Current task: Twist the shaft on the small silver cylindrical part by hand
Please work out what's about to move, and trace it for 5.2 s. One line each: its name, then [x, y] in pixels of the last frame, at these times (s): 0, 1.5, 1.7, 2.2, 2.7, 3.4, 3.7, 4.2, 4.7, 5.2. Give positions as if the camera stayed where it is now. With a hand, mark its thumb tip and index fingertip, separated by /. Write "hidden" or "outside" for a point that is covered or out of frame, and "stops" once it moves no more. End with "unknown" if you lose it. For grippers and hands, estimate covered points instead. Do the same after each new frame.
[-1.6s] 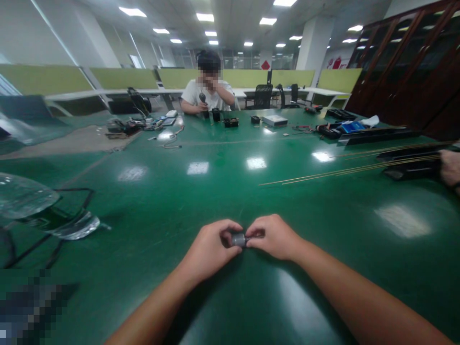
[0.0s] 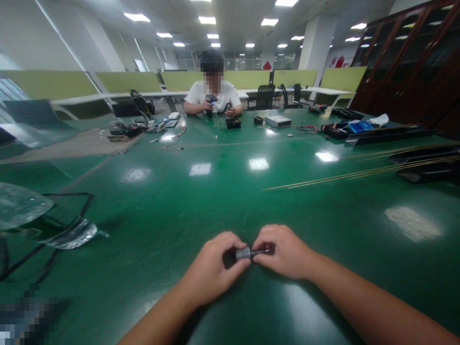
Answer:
right hand: [256, 259]/[255, 255] [272, 254]/[271, 249] [274, 253]/[273, 249] [279, 252]/[278, 246] [252, 256]/[251, 252] [256, 259]/[253, 253] [254, 257]/[254, 254] [257, 257]/[256, 253] [261, 257]/[259, 253] [267, 257]/[263, 252]

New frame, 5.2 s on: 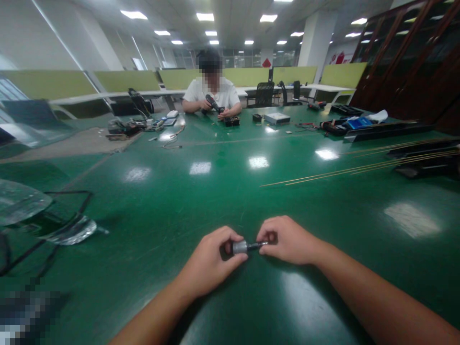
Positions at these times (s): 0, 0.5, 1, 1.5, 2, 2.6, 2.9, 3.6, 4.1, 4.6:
right hand: [263, 251]/[260, 247] [267, 249]/[264, 246] [275, 246]/[272, 242] [248, 252]/[245, 247] [252, 252]/[248, 248] [250, 252]/[250, 249] [250, 252]/[249, 250] [255, 253]/[255, 249] [263, 251]/[260, 248] [275, 242]/[273, 239]

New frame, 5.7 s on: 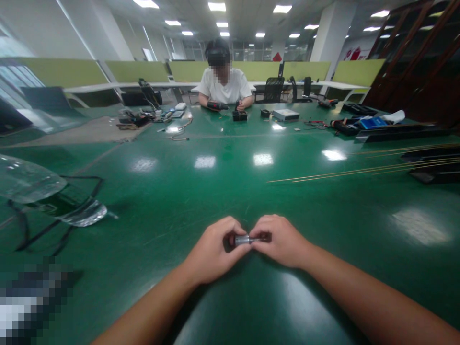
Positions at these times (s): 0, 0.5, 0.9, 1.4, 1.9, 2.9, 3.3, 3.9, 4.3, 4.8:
right hand: [250, 246]/[249, 243] [256, 246]/[254, 243] [255, 248]/[252, 244] [255, 248]/[253, 246] [258, 249]/[255, 246] [268, 246]/[266, 244] [272, 246]/[272, 242] [261, 248]/[262, 244] [251, 249]/[250, 243] [257, 249]/[252, 239]

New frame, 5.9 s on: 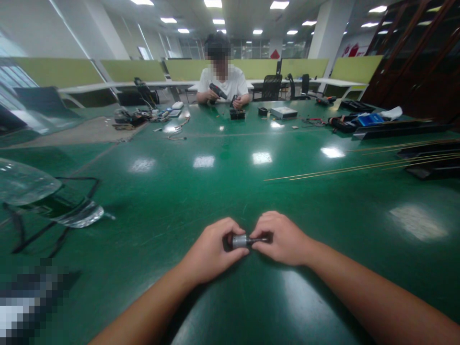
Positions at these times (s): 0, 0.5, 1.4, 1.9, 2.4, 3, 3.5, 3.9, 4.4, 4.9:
right hand: [254, 247]/[252, 244] [258, 247]/[255, 243] [270, 245]/[269, 242] [276, 243]/[274, 239] [248, 246]/[246, 240] [251, 246]/[250, 243] [252, 248]/[252, 243] [253, 246]/[253, 243] [258, 247]/[257, 243] [263, 245]/[262, 242]

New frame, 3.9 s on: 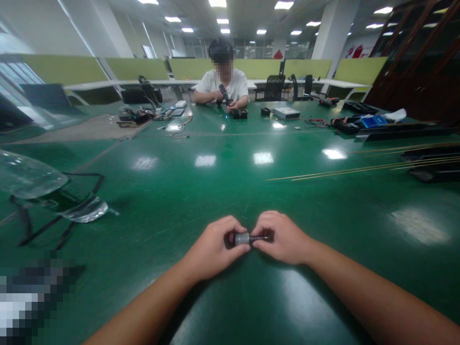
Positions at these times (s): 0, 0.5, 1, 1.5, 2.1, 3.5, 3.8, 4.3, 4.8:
left hand: [246, 246]/[245, 239] [247, 246]/[246, 239] [247, 246]/[245, 239] [247, 246]/[245, 238] [247, 247]/[245, 239] [246, 238]/[243, 237] stops
right hand: [255, 244]/[255, 241] [260, 245]/[259, 241] [265, 244]/[264, 241] [270, 243]/[269, 240] [278, 239]/[277, 235] [252, 247]/[250, 235] [251, 242]/[250, 240] [253, 243]/[253, 241] [254, 242]/[255, 240]

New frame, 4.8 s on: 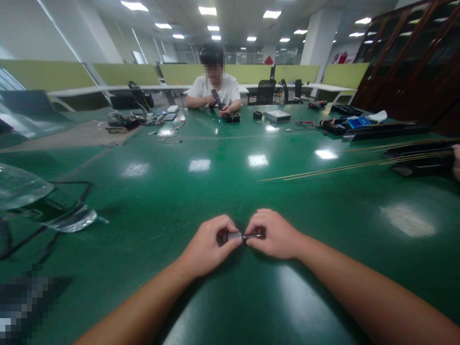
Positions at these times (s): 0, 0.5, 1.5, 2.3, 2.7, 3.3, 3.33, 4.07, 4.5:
right hand: [247, 243]/[248, 240] [251, 244]/[251, 241] [263, 241]/[261, 237] [268, 238]/[265, 235] [244, 242]/[242, 240] [247, 241]/[245, 239] [247, 242]/[245, 239] [248, 241]/[247, 237] [251, 241]/[250, 237]

